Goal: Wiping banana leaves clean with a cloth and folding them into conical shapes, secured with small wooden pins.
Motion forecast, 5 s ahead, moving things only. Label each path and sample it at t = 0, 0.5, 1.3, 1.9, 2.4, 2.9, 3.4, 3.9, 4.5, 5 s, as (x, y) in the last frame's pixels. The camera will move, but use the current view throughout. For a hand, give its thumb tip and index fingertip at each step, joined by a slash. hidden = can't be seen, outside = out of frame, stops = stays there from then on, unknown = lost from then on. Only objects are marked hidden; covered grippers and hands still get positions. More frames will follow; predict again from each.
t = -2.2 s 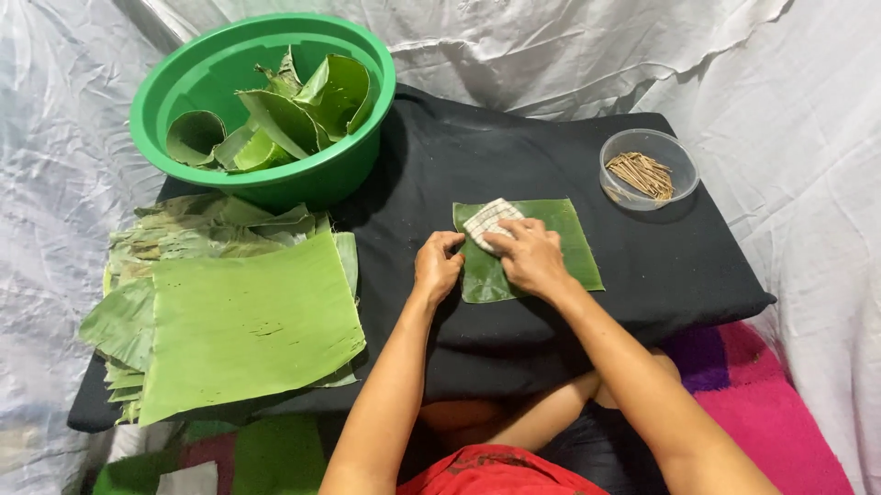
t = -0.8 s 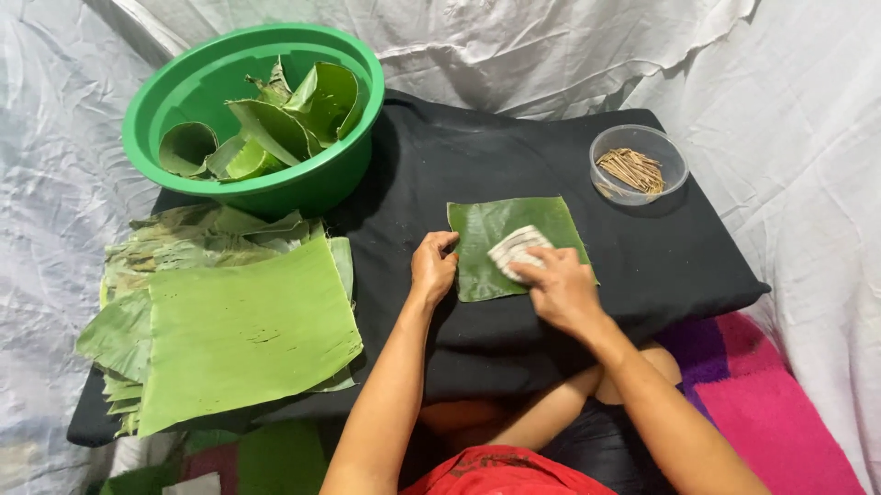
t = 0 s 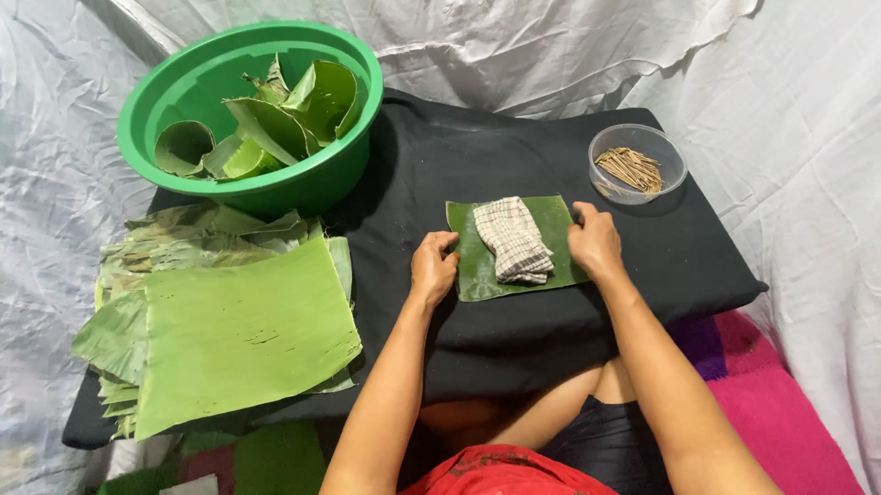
white checked cloth: (512, 241) (512, 241) (522, 223) (523, 229) (452, 221) (502, 237) (537, 223) (458, 218) (459, 232) (519, 245)
left hand: (457, 258)/(458, 237) (465, 254)/(460, 235) (541, 256)/(536, 226) (532, 265)/(537, 237) (465, 257)/(463, 232) (508, 270)/(514, 245) (545, 256)/(550, 229) (472, 245)/(471, 225) (471, 265)/(471, 243) (523, 281)/(529, 256)

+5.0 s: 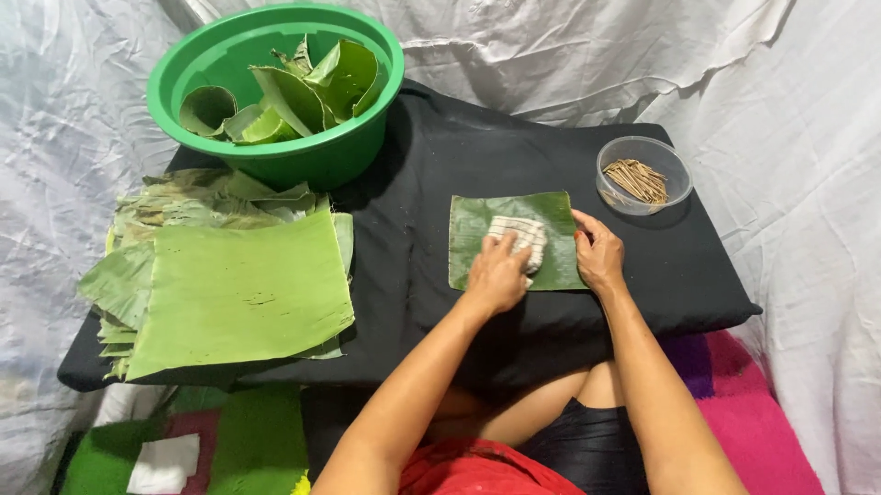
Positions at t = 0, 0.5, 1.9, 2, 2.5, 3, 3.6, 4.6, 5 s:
white checked cloth: (518, 239) (487, 208) (583, 222) (591, 221) (605, 227) stops
dark green banana leaf piece: (515, 242) (518, 242) (505, 244) (501, 242) (496, 248) (499, 230) (509, 236) (504, 249) (494, 207)
left hand: (519, 277)/(527, 254) (505, 243)/(500, 219) (450, 245)/(442, 214) (448, 242)/(442, 212) (450, 238)/(453, 221) (454, 222)/(454, 207) (443, 241)/(461, 230) (443, 236)/(430, 194) (456, 225)/(447, 202)
right hand: (576, 235)/(569, 211) (575, 235)/(567, 211) (588, 248)/(614, 230) (597, 249)/(622, 229) (543, 235)/(554, 209) (553, 218)/(555, 204) (559, 237)/(579, 206) (565, 235)/(569, 224) (556, 231)/(565, 226)

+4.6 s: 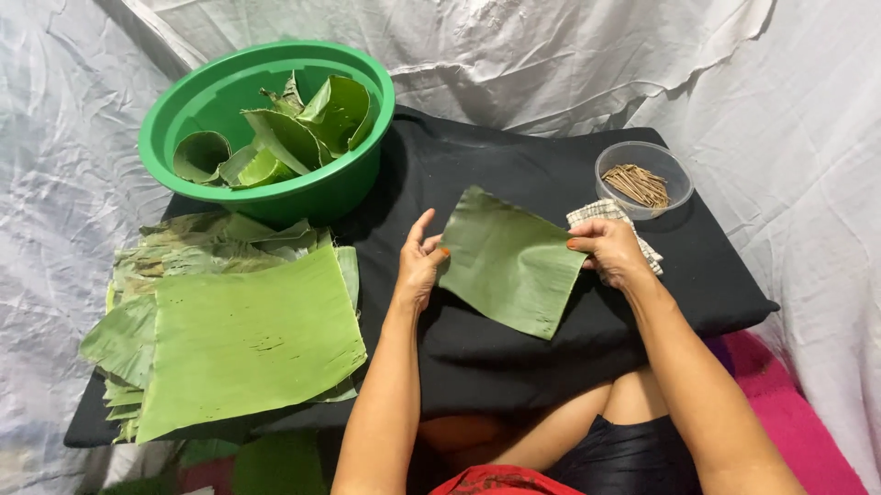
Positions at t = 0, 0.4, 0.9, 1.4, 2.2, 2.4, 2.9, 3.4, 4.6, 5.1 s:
dark green banana leaf piece: (509, 263) (495, 221) (517, 266) (509, 266) (503, 265) (503, 264) (512, 263) (504, 251) (519, 231) (526, 230)
left hand: (447, 256)/(430, 214) (459, 243)/(448, 221) (471, 265)/(477, 243) (459, 257)/(468, 231) (461, 257)/(478, 228) (460, 255)/(477, 227) (464, 255)/(472, 231) (460, 239)/(457, 221) (453, 239)/(457, 222) (464, 240)/(467, 231)
right hand: (568, 244)/(571, 233) (558, 240)/(567, 234) (550, 229)/(557, 216) (573, 221)/(579, 208) (535, 235)/(512, 228) (513, 242)/(512, 245) (531, 240)/(523, 248) (548, 226)/(560, 201) (557, 230)/(547, 222) (557, 238)/(561, 216)

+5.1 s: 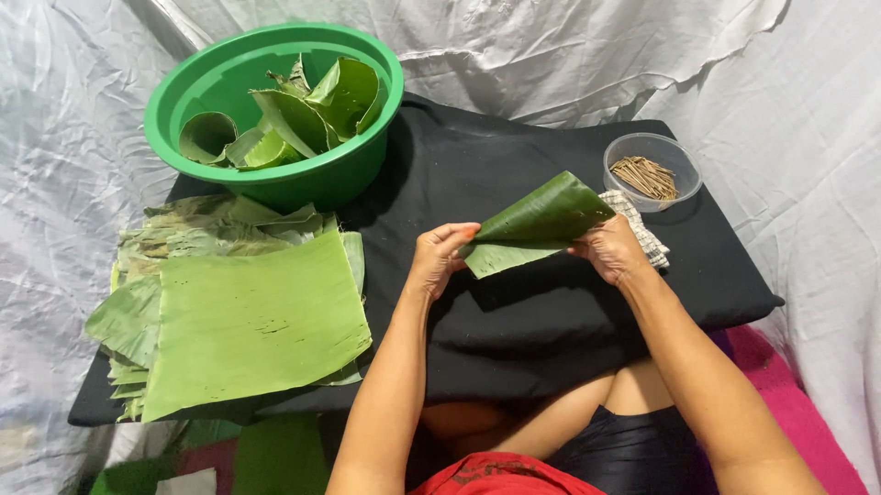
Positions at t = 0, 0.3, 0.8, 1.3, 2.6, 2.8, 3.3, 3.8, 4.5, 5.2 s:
dark green banana leaf piece: (534, 224) (525, 218) (524, 221) (539, 231) (524, 216) (529, 219) (531, 242) (525, 241) (534, 225) (557, 196)
left hand: (470, 233)/(474, 223) (472, 238)/(466, 213) (473, 237)/(468, 221) (492, 259)/(484, 234) (523, 249)/(535, 227) (525, 246)/(512, 194) (526, 223)/(517, 233) (519, 233)/(509, 230) (516, 228)/(478, 173) (585, 237)/(514, 185)
right hand: (565, 233)/(569, 211) (598, 194)/(578, 202) (561, 210)/(568, 188) (567, 215)/(575, 194) (540, 235)/(543, 206) (536, 251)/(548, 205) (529, 275)/(533, 238) (549, 275)/(544, 234) (567, 251)/(574, 224) (597, 234)/(601, 214)

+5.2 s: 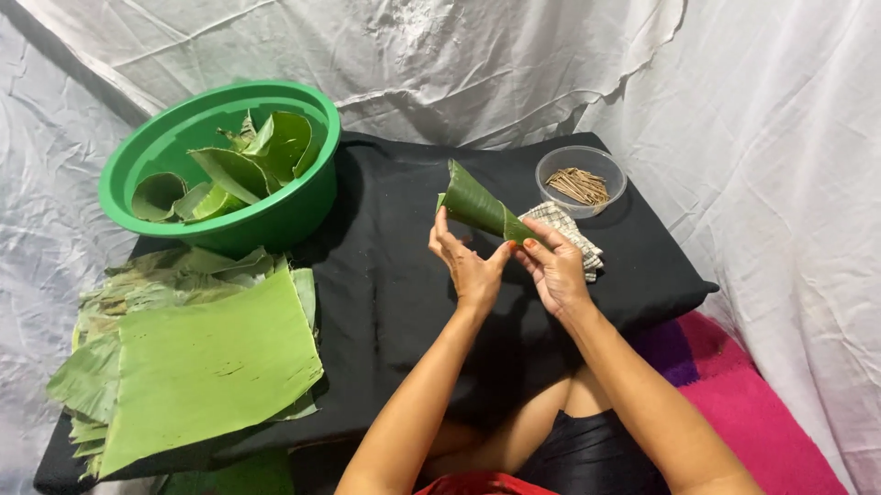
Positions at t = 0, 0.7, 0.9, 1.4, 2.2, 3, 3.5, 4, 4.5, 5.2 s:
dark green banana leaf piece: (483, 209) (510, 188) (507, 183) (508, 169) (504, 168) (487, 185) (490, 188) (487, 194) (488, 197) (491, 227)
small wooden pin: hidden hidden hidden hidden hidden (498, 221) (487, 227) (485, 232) (484, 236) hidden
left hand: (513, 244)/(440, 204) (522, 218)/(504, 200) (516, 210)/(498, 193) (519, 194)/(503, 178) (507, 191)/(498, 173) (491, 219)/(484, 197) (475, 224)/(479, 205) (467, 225)/(479, 216) (475, 234)/(483, 220) (455, 252)/(465, 236)
right hand: (525, 239)/(528, 221) (535, 245)/(538, 224) (536, 244)/(535, 232) (566, 193)/(565, 188) (567, 190)/(568, 193) (504, 225)/(499, 221) (492, 232)/(493, 229) (486, 234)/(483, 229) (484, 234)/(485, 230) (533, 192)/(533, 190)

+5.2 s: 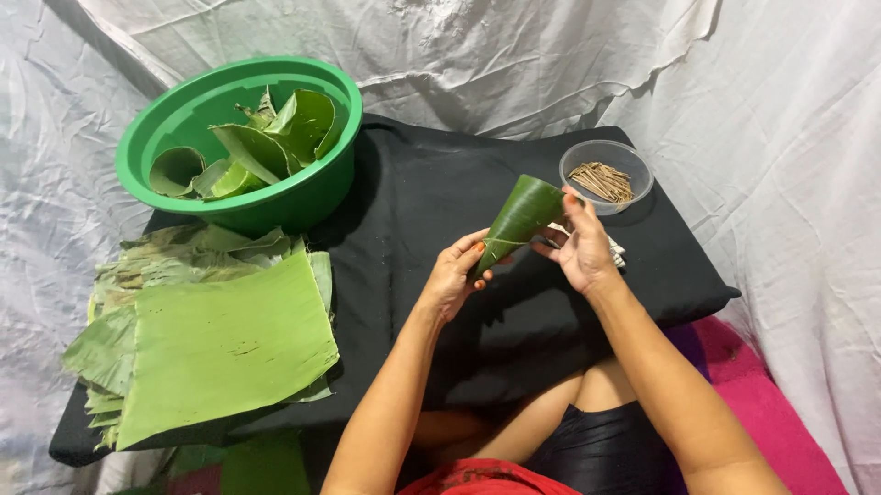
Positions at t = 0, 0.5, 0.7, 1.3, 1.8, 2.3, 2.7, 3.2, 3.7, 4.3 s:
dark green banana leaf piece: (518, 221) (508, 234) (506, 238) (484, 237) (451, 244) (390, 239) (335, 215) (240, 138) (226, 111) (198, 88)
left hand: (480, 245)/(490, 229) (461, 270)/(458, 243) (455, 274)/(450, 246) (415, 270)/(410, 251) (380, 269)/(374, 257) (315, 265)/(301, 250) (233, 230)/(225, 229) (104, 118)/(146, 129) (167, 83)/(181, 92) (142, 74)/(181, 77)
right hand: (566, 188)/(563, 186) (548, 229)/(545, 202) (541, 240)/(540, 206) (561, 199)/(516, 206) (489, 221)/(487, 197) (437, 225)/(434, 201) (370, 209)/(365, 172) (274, 119)/(262, 83) (237, 94)/(219, 62) (201, 77)/(185, 58)

